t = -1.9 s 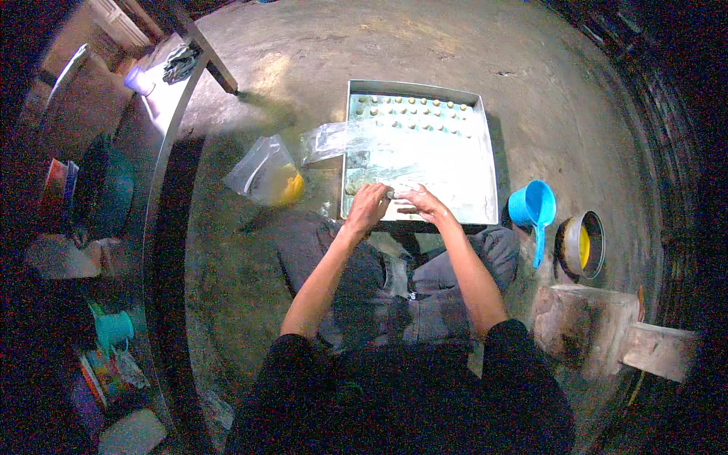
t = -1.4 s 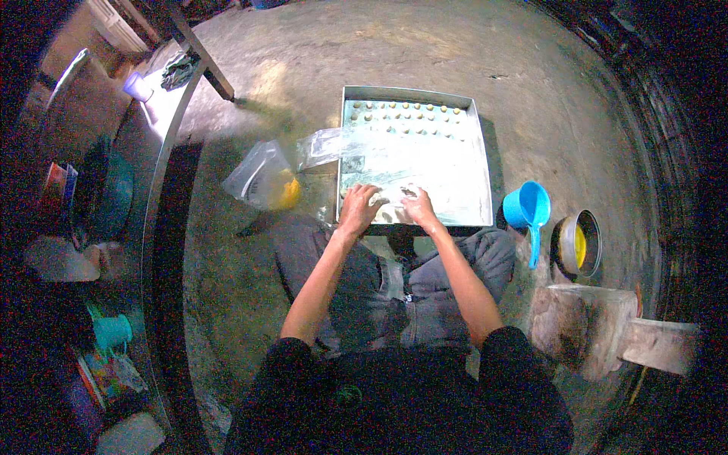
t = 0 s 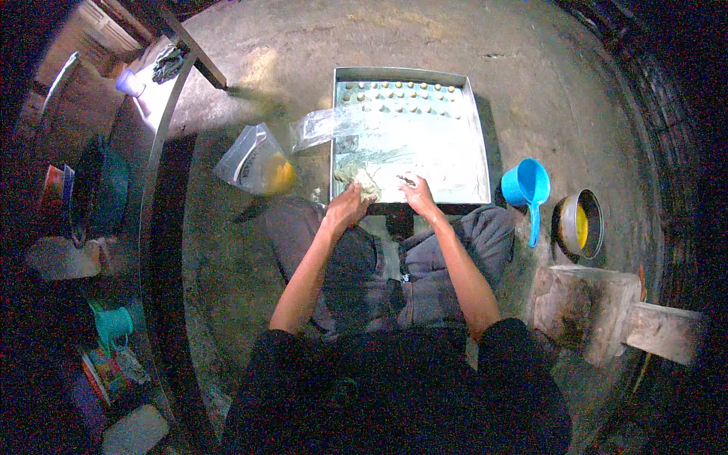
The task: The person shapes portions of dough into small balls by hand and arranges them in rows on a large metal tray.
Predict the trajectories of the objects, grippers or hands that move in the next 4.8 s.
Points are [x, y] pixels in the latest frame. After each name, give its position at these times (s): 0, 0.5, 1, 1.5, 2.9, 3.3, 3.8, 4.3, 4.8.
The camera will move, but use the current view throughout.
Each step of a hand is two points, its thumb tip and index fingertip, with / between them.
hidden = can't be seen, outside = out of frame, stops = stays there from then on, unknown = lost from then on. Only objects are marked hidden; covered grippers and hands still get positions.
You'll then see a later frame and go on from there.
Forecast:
soft pale dough mass: [380, 187] [373, 180] [367, 183] [369, 184] [422, 171] [408, 174] [410, 157] [415, 176] [417, 175]
left hand: [370, 199]/[354, 181] [349, 163]/[360, 163] [336, 156]/[358, 163] [354, 174]/[350, 162] [373, 137]/[375, 125] [379, 142]/[382, 129] [395, 148]/[398, 137] [390, 144]/[392, 135] [390, 144]/[394, 136]
right hand: [399, 187]/[400, 175] [387, 178]/[386, 167] [375, 174]/[376, 161] [375, 181]/[376, 171] [430, 161]/[435, 143] [416, 179]/[415, 175] [420, 166]/[416, 145] [422, 177]/[427, 157] [426, 170]/[424, 166]

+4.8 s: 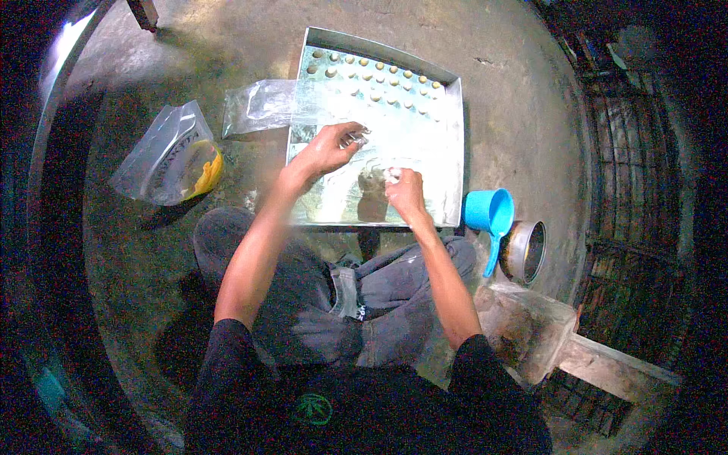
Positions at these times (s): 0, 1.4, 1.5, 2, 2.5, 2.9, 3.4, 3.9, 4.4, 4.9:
soft pale dough mass: [377, 181] [359, 183] [365, 184] [342, 183] [345, 175] [344, 183] [337, 181] [340, 180] [332, 186] [340, 185]
left hand: [359, 144]/[363, 132] [357, 144]/[359, 131] [359, 142]/[360, 130] [361, 142]/[364, 128] [361, 138]/[363, 124] [355, 127]/[355, 113] [339, 111]/[339, 97] stops
right hand: [389, 178]/[387, 172] [354, 205]/[354, 205] [373, 189]/[367, 186] [316, 191]/[340, 172] [319, 185]/[331, 180] [335, 195]/[341, 177] [309, 194]/[315, 181] [330, 177]/[331, 157] [326, 194]/[316, 169] [330, 191]/[328, 163]

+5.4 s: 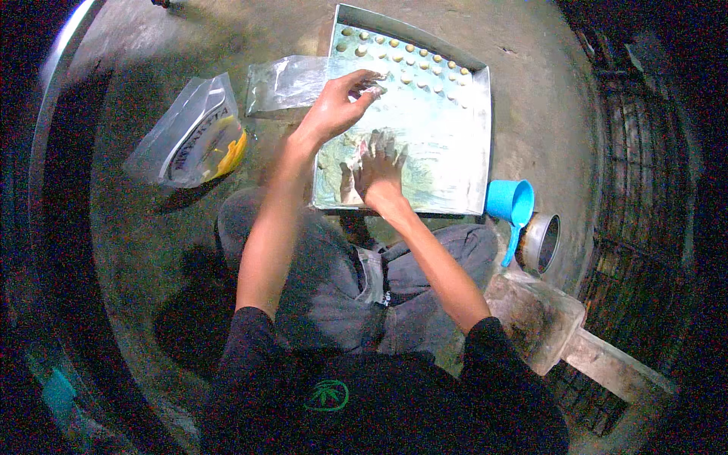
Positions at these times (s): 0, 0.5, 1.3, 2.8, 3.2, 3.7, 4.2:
soft pale dough mass: [369, 165] [369, 161] [372, 165] [376, 170] [379, 166] [391, 169] [393, 164]
right hand: [351, 166]/[364, 138] [339, 166]/[360, 137] [349, 173]/[365, 144] [354, 178]/[365, 151] [350, 183]/[366, 152] [377, 178]/[381, 149] [387, 152]/[401, 117]

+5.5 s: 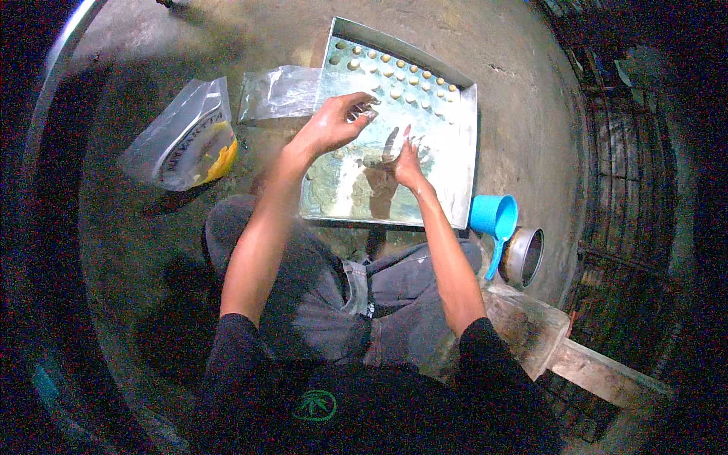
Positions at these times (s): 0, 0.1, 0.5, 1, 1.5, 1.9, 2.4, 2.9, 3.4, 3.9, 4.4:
right hand: [386, 161]/[406, 123] [389, 162]/[406, 121] [407, 179]/[419, 136] [397, 187]/[414, 141] [404, 182]/[422, 144] [405, 181]/[422, 144] [367, 191]/[395, 138] [371, 195]/[392, 150] [367, 193]/[380, 149] [366, 190]/[385, 146] [365, 190]/[391, 139]

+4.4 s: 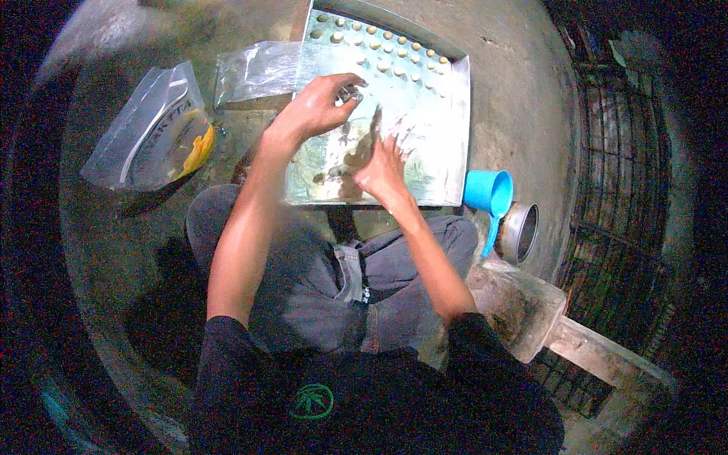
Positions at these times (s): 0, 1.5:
right hand: [356, 170]/[383, 115] [361, 183]/[394, 133]

